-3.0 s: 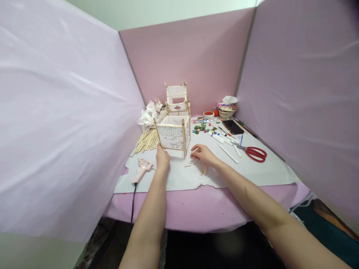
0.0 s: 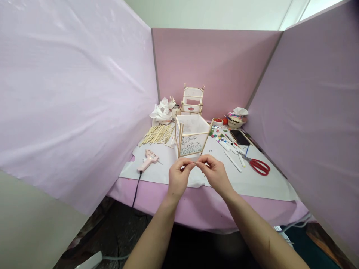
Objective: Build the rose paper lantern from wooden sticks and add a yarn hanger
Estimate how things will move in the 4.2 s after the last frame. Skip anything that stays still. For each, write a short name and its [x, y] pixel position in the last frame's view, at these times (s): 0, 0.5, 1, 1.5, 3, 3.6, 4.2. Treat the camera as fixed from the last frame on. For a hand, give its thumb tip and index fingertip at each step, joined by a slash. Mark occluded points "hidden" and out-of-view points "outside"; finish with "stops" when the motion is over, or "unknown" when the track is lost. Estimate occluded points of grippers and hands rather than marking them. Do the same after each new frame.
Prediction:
small rubber band: [195, 163] [190, 163] [181, 128] [179, 130] [181, 127] hidden hidden
left hand: [195, 164]/[195, 165] [188, 157]/[189, 160] [181, 134]/[177, 126] [182, 132]/[181, 130] [182, 132]/[182, 126] [181, 127]/[182, 126] [182, 131]/[180, 126]
right hand: [197, 162]/[197, 165] [196, 171]/[194, 175] [185, 127]/[185, 121] [183, 131]/[185, 134] [196, 142]/[189, 135] [219, 149]/[214, 146] [214, 148]/[212, 148]

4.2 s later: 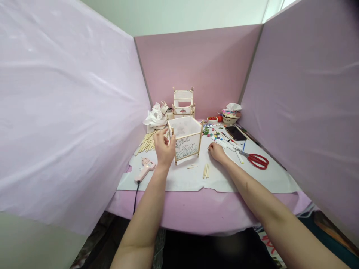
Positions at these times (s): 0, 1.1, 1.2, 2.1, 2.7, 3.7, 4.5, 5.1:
small rubber band: [209, 151] [210, 161] [214, 151] [201, 124] [201, 123] [210, 124] [208, 127] [200, 124]
left hand: [173, 137]/[170, 132] [209, 157]/[210, 160] [211, 151]/[213, 152] [203, 128]/[201, 129] [199, 128]/[202, 119] [204, 123]/[203, 125] [204, 123]/[203, 125] [201, 130]/[199, 124]
right hand: [210, 148]/[209, 148] [215, 168]/[209, 167] [216, 155]/[209, 152] [204, 125]/[202, 122] [203, 129]/[204, 129] [214, 128]/[215, 130] [211, 132]/[210, 135] [201, 124]/[199, 120]

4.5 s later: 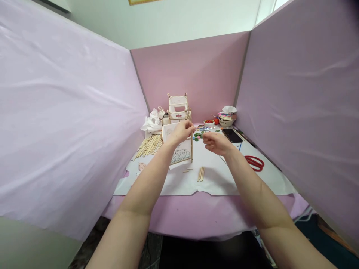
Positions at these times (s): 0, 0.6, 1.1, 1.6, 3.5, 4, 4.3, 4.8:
small rubber band: [198, 132] [191, 129] [192, 130] hidden hidden hidden hidden hidden
left hand: [195, 128]/[193, 130] [193, 135]/[190, 129] [189, 136]/[192, 129] [168, 151]/[161, 144] [166, 146]/[163, 141] [171, 160]/[170, 153] unknown
right hand: [201, 136]/[201, 140] [191, 129]/[189, 125] [196, 131]/[197, 129] [190, 159]/[187, 152] [192, 139]/[191, 137] [199, 131]/[198, 128] [202, 144]/[199, 139] [199, 140]/[196, 141]

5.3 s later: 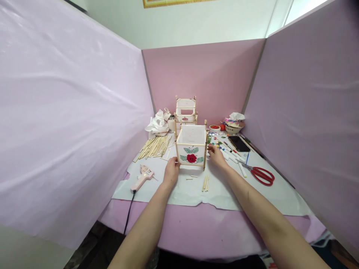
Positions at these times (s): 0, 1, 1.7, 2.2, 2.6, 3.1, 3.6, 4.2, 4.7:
left hand: [179, 164]/[180, 160] [182, 169]/[184, 157] [182, 169]/[181, 161] [189, 180]/[193, 174] [192, 178]/[195, 179] [181, 185]/[185, 183] unknown

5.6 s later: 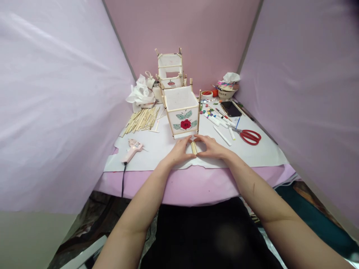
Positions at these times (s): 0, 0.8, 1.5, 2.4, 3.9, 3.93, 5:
pink hot glue gun: [133, 149] [133, 149] [133, 149] [135, 149] [137, 142] [139, 142] [168, 153]
short wooden stick: [195, 149] [195, 149] [194, 149] [194, 149] [196, 145] [195, 143] [188, 151]
left hand: [196, 156]/[193, 135] [196, 157]/[192, 135] [194, 159]/[188, 137] [148, 151]/[133, 141] [143, 147]/[143, 149] [146, 147]/[147, 149] [171, 155]/[175, 161]
right hand: [198, 155]/[193, 135] [197, 155]/[192, 135] [197, 156]/[193, 136] [196, 154]/[192, 137] [197, 145]/[198, 147] [196, 144]/[197, 146] [187, 149]/[185, 151]

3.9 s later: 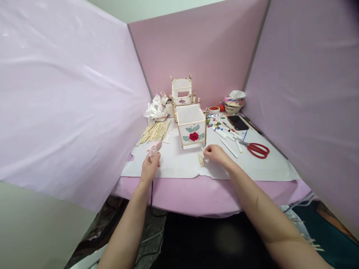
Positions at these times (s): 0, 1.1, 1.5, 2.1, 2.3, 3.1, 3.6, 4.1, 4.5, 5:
pink hot glue gun: [154, 150] [179, 161] stops
short wooden stick: [203, 153] [196, 160] stops
left hand: [159, 155]/[160, 157] [181, 163]/[184, 169] [181, 163]/[184, 170] [181, 163]/[183, 172] [181, 163]/[183, 173] [181, 163]/[184, 169] [181, 163]/[183, 171] [181, 163]/[183, 173] stops
right hand: [204, 154]/[205, 156] [195, 158]/[194, 160] stops

